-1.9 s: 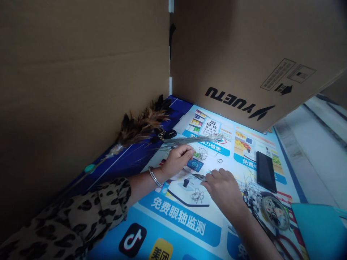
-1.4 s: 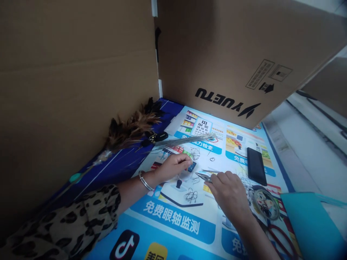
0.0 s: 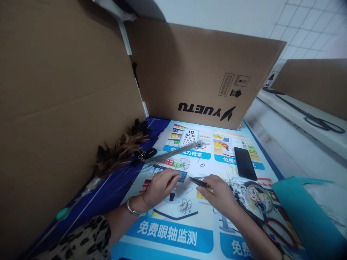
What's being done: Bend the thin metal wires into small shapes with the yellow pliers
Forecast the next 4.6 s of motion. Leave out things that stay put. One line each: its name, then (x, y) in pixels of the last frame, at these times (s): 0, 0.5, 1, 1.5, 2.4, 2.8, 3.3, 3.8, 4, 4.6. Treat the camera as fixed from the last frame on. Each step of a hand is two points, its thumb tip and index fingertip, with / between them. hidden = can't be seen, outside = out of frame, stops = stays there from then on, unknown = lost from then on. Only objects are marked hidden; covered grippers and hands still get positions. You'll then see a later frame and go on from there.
left hand: (178, 177)/(180, 178) (179, 178)/(181, 178) (177, 173)/(179, 173) (178, 177)/(180, 178) (178, 169)/(179, 174) (179, 170)/(179, 175) (181, 172)/(180, 177) stops
right hand: (201, 187)/(204, 188) (202, 186)/(206, 185) (200, 191)/(203, 190) (197, 187)/(205, 197) (200, 185)/(201, 183) (201, 185)/(204, 182) (201, 186)/(203, 184) stops

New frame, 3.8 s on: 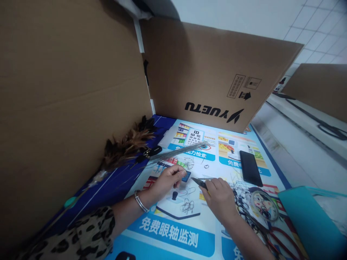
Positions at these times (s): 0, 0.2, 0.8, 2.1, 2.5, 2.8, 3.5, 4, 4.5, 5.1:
left hand: (185, 172)/(184, 177) (186, 173)/(186, 177) (185, 174)/(185, 176) (188, 181)/(187, 185) (186, 179)/(186, 182) stops

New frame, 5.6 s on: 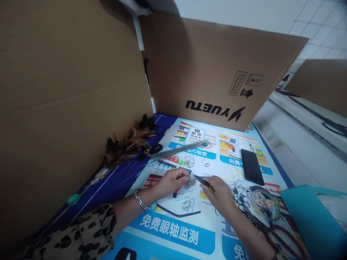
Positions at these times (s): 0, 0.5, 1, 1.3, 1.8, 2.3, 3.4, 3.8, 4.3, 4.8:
yellow-handled pliers: (204, 183) (205, 183) (203, 185) (204, 184) (205, 183) (203, 184) (202, 184) (203, 185) (200, 188) (203, 186)
thin metal wire piece: (191, 178) (192, 178) (191, 180) (191, 180) (193, 179) (193, 185) (193, 185) (193, 185) (189, 182) (190, 181)
left hand: (189, 178)/(188, 182) (188, 177)/(188, 181) (188, 179)/(188, 183) (190, 179)/(188, 182) (190, 180)/(189, 182) (189, 185)/(191, 187) (190, 185)/(190, 188) (190, 184)/(188, 187) (187, 180)/(189, 184) (185, 179)/(187, 182)
right hand: (204, 186)/(204, 183) (204, 186)/(205, 183) (202, 189)/(204, 188) (202, 187)/(204, 187) (203, 185)/(205, 186) (202, 187)/(204, 188) (200, 188)/(203, 189) (201, 187)/(203, 189) (201, 191)/(203, 190) (205, 188)/(206, 186)

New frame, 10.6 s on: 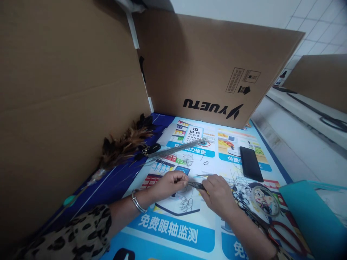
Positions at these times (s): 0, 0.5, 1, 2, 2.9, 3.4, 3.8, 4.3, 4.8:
thin metal wire piece: (188, 181) (188, 182) (187, 182) (190, 181) (192, 190) (194, 189) (193, 189) (193, 189) (188, 179)
left hand: (188, 182)/(186, 186) (188, 183)/(186, 186) (188, 184)/(186, 187) (184, 182)/(187, 186) (192, 192)/(189, 196) (191, 191)/(189, 194) (191, 189)/(189, 192) (191, 191)/(188, 195) (187, 174)/(185, 178)
right hand: (201, 189)/(205, 188) (202, 188)/(205, 188) (202, 189)/(205, 189) (201, 189)/(198, 181) (197, 188)/(202, 193) (199, 187)/(204, 193) (198, 189)/(204, 194) (198, 188)/(202, 194) (196, 188)/(200, 186)

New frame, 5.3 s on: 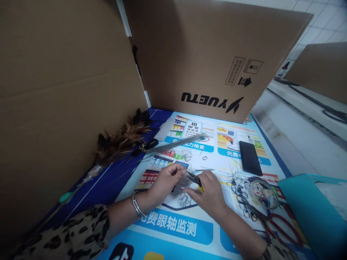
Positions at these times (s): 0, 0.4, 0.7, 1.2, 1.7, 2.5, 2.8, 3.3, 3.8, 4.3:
yellow-handled pliers: (196, 181) (200, 177) (202, 175) (206, 177) (202, 184) (201, 182) (200, 183) stops
thin metal wire piece: (185, 176) (187, 179) (188, 182) (186, 181) (186, 182) (188, 174) (186, 176) stops
left hand: (185, 171)/(185, 174) (187, 174)/(185, 177) (190, 183)/(187, 184) (188, 182)/(185, 184) (187, 184)/(184, 186) (186, 174)/(186, 176) (186, 176)/(188, 174) (187, 181)/(183, 179) stops
right hand: (186, 190)/(196, 182) (190, 188)/(198, 183) (195, 183)/(199, 183) (204, 181)/(207, 183) (201, 189)/(208, 190) (199, 185)/(207, 192) (199, 187)/(206, 193) stops

